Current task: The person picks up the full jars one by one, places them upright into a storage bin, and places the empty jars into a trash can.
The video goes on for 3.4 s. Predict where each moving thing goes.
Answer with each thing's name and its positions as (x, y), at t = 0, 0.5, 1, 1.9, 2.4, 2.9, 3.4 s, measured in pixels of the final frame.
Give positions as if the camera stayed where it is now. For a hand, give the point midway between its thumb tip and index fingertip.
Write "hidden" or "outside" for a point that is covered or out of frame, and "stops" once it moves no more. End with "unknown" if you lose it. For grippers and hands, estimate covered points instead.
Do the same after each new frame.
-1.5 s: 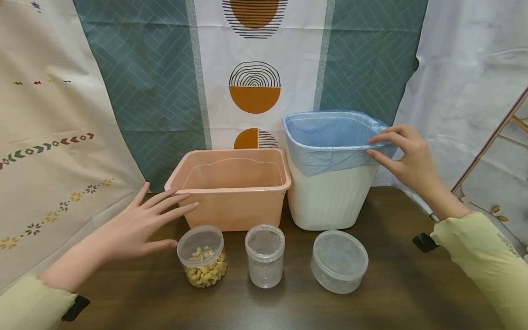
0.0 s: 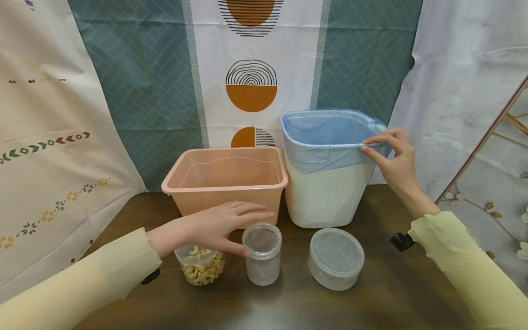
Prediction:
tall empty clear plastic jar: (262, 254) (262, 254) (262, 253) (265, 225) (261, 183) (262, 144) (269, 103)
left hand: (260, 236) (266, 241) (267, 244) (270, 213) (266, 168) (266, 127) (271, 89)

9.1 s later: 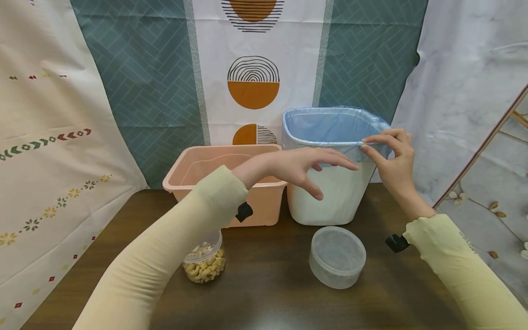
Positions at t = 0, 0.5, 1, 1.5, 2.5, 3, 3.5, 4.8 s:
wide empty clear plastic jar: (337, 257) (337, 257) (337, 257) (337, 257) (339, 258) (340, 258) (330, 258) (311, 198)
left hand: (340, 183) (344, 217) (344, 246) (343, 260) (346, 258) (347, 259) (336, 258) (319, 195)

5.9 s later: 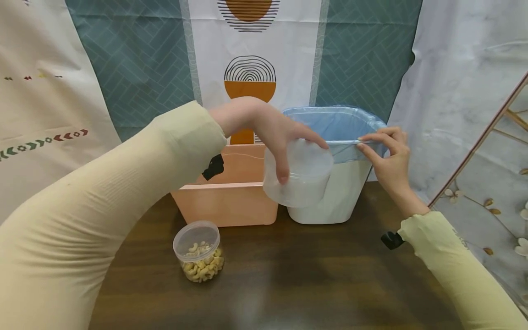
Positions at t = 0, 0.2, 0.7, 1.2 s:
wide empty clear plastic jar: (299, 171) (298, 164) (295, 137) (295, 112)
left hand: (307, 165) (305, 156) (303, 125) (304, 102)

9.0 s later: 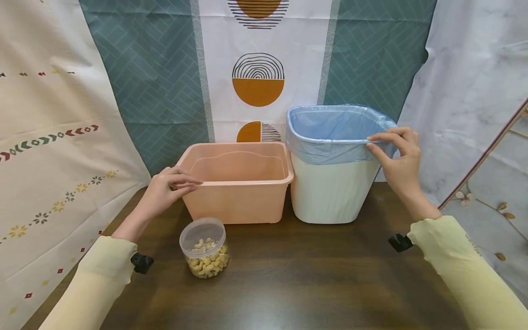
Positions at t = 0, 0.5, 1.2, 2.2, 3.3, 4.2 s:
clear jar of cashews: (205, 248) (205, 248) (205, 248) (205, 248) (223, 250) (244, 232)
right hand: (369, 142) (363, 141) (252, 184) (186, 236) (213, 245) (237, 225)

